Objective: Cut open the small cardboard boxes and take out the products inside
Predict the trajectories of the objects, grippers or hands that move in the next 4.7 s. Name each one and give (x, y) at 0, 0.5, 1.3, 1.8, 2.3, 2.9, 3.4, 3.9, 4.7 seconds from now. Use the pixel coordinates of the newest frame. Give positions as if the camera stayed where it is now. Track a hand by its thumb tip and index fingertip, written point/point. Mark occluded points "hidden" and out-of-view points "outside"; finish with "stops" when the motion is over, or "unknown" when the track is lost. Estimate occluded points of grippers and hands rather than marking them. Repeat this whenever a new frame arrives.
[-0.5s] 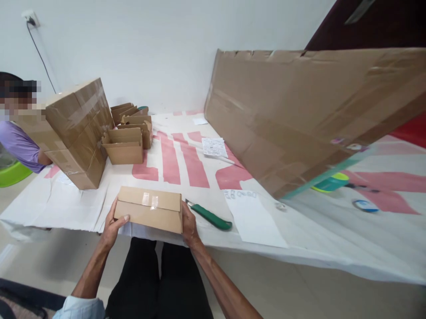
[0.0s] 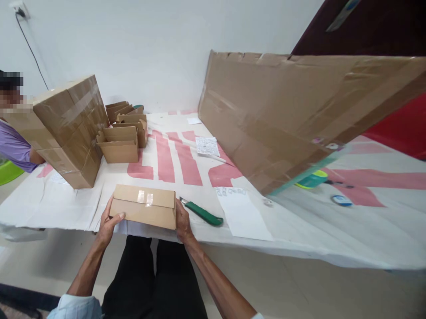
small taped cardboard box: (144, 206) (144, 207) (135, 203) (130, 198) (132, 190) (149, 185) (152, 185) (159, 190) (157, 193)
left hand: (122, 213)/(117, 194) (123, 212)/(116, 193) (102, 197)/(107, 188) (104, 191)/(109, 190) (109, 183)/(116, 189) (125, 180)/(125, 185) (129, 185)/(131, 176) unknown
right hand: (175, 202)/(167, 194) (176, 202)/(168, 194) (159, 212)/(159, 195) (147, 215)/(152, 192) (146, 213)/(154, 189) (174, 195)/(176, 185) (183, 195)/(179, 189) (187, 200)/(180, 196) (190, 202)/(177, 203)

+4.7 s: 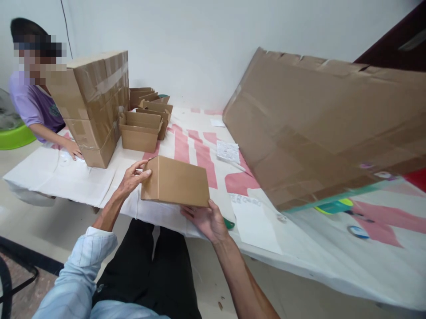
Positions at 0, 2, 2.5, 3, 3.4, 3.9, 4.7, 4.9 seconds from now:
small taped cardboard box: (174, 183) (169, 200) (164, 199) (160, 200) stops
green utility knife: (228, 223) (228, 223) (228, 223) (228, 223) (228, 223) (210, 209) (184, 195) (184, 194)
left hand: (151, 172)/(149, 163) (142, 217)/(135, 194) (135, 203)/(133, 196) (129, 191)/(136, 188) (131, 196)/(137, 187) (127, 202)/(135, 188) (127, 202)/(135, 185) (127, 202)/(135, 185)
right hand: (207, 198)/(191, 197) (182, 218)/(182, 211) (179, 220)/(178, 213) (174, 223)/(176, 212) (180, 222)/(179, 211) (212, 215)/(213, 216) (189, 198)/(186, 202) (189, 196)/(185, 199)

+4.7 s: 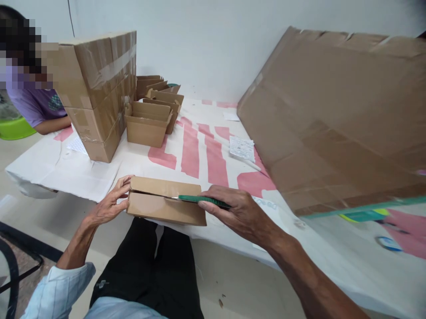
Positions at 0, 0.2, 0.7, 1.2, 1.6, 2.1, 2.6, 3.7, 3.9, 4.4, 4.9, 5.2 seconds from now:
small taped cardboard box: (166, 201) (166, 201) (167, 197) (170, 199) (170, 199) (169, 205) (171, 205) (170, 206) (172, 205) (168, 212) stops
green utility knife: (200, 199) (200, 198) (214, 195) (220, 206) (220, 214) stops
yellow snack box: hidden hidden (169, 191) (169, 191) (169, 191) (169, 191) (169, 191) (162, 194) (169, 191) (218, 206) (174, 210) (149, 173)
left hand: (131, 201)/(140, 183) (131, 200)/(140, 182) (132, 197)/(139, 177) (134, 194)/(141, 175) (137, 205)/(141, 175) (142, 221)/(141, 176) (143, 219)/(139, 174) (143, 220)/(135, 171) (143, 215)/(133, 170) (136, 191)/(131, 167) (139, 196)/(126, 164) (138, 189)/(126, 167)
right hand: (201, 200)/(197, 204) (201, 198)/(196, 200) (212, 198)/(217, 201) (218, 207)/(220, 207) (209, 208)/(203, 201) (191, 213)/(193, 201) (218, 200)/(204, 189) (175, 200)/(173, 194) (186, 190)/(183, 180) (231, 176)/(219, 161) (222, 161)/(204, 137) (158, 190)/(166, 151)

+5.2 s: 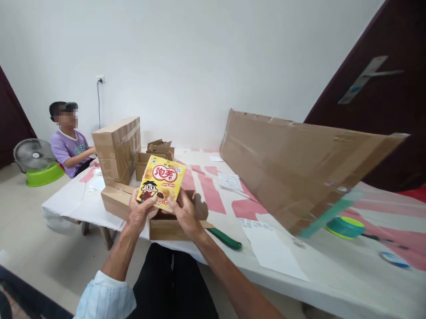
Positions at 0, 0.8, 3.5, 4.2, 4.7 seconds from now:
small taped cardboard box: (174, 222) (174, 222) (186, 209) (195, 211) (196, 209)
yellow snack box: (161, 183) (157, 182) (160, 169) (173, 161) (187, 153)
left hand: (156, 196)/(146, 189) (156, 193)/(153, 190) (152, 175)/(148, 176) unknown
right hand: (166, 195)/(170, 178) (164, 186)/(166, 176) (204, 197)/(197, 196) (215, 201)/(207, 199) (214, 200)/(207, 200)

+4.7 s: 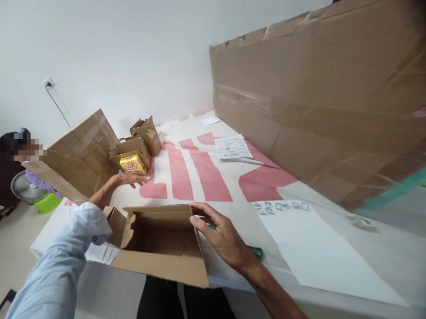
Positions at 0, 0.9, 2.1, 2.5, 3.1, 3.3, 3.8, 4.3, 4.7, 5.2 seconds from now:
small taped cardboard box: (162, 242) (130, 177) hidden (132, 170) stops
small taped cardboard box: (114, 226) (114, 226) (114, 226) (114, 226) (107, 225) (127, 235) (149, 241) (158, 245) (164, 245) (150, 255)
left hand: (150, 179)/(148, 177) (123, 166)/(125, 165) unknown
right hand: (189, 216)/(185, 210) (197, 240)/(194, 228) unknown

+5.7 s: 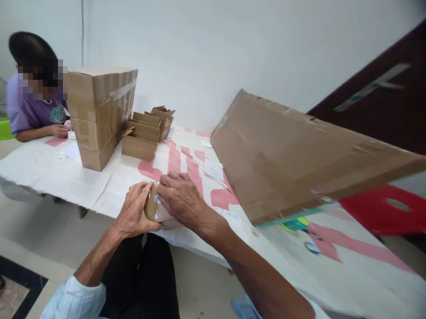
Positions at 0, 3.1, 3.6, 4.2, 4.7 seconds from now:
small taped cardboard box: (160, 208) hidden hidden (143, 189) (143, 189)
white paper sheet with labels: (234, 222) (234, 222) (234, 222) (234, 222) (229, 241)
right hand: (159, 194)/(159, 197) (233, 211)/(228, 213) (234, 211)/(229, 211) (235, 212)/(229, 211) (231, 223)/(225, 222)

